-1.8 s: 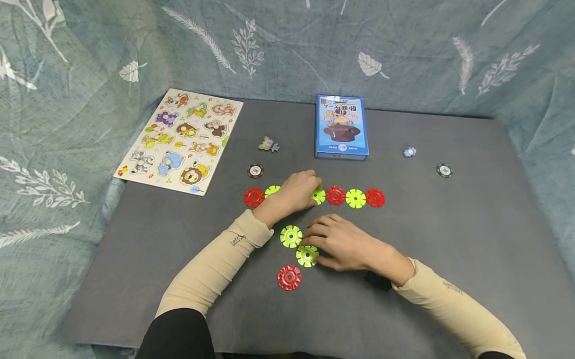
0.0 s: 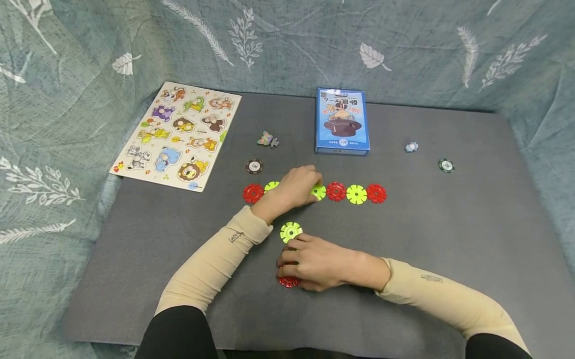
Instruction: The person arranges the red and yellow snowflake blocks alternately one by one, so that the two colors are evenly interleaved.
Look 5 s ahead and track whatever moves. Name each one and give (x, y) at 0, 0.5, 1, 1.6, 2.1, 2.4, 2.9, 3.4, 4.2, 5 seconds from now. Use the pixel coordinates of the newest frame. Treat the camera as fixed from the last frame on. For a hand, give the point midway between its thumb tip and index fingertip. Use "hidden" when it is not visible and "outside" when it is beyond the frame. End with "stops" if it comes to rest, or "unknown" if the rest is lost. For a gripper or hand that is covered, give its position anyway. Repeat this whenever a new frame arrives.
yellow snowflake block: (307, 253) (307, 253) (308, 255) (325, 254) (359, 242) (377, 234) (403, 222) (406, 196) (399, 194) (398, 194)
left hand: (308, 192) (307, 193) (308, 192) (308, 192) (309, 192) (308, 193) (330, 193) stops
right hand: (277, 274) (291, 254) (294, 254) (309, 252) (341, 241) (359, 233) (384, 220) (386, 198) (379, 193) (378, 194)

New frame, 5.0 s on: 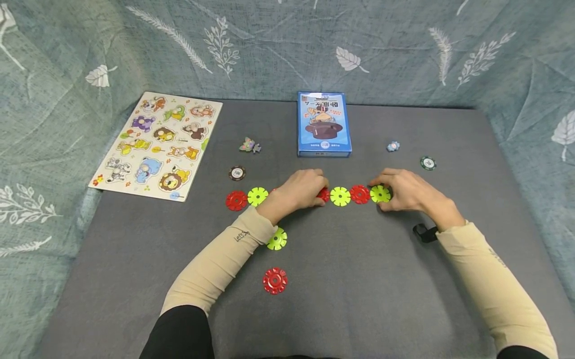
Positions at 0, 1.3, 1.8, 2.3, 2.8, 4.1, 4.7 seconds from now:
red snowflake block: (275, 280) (275, 280) (272, 284) (270, 288) (270, 293) (386, 229) (407, 199)
left hand: (314, 197) (312, 197) (311, 197) (311, 197) (311, 197) (327, 196) (332, 197)
right hand: (361, 195) (274, 274) (264, 281) (262, 286) (261, 287) (368, 229) (388, 200)

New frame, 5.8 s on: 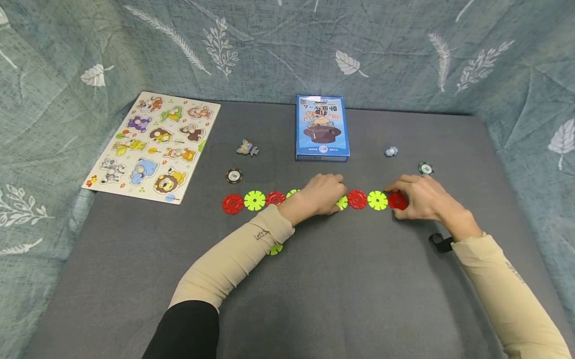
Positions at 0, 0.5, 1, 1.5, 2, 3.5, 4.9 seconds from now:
yellow snowflake block: (274, 247) (274, 247) (274, 247) (272, 250) (282, 265) (402, 214) (418, 204)
right hand: (376, 201) (356, 218) (291, 254) (263, 254) (273, 264) (385, 214) (402, 204)

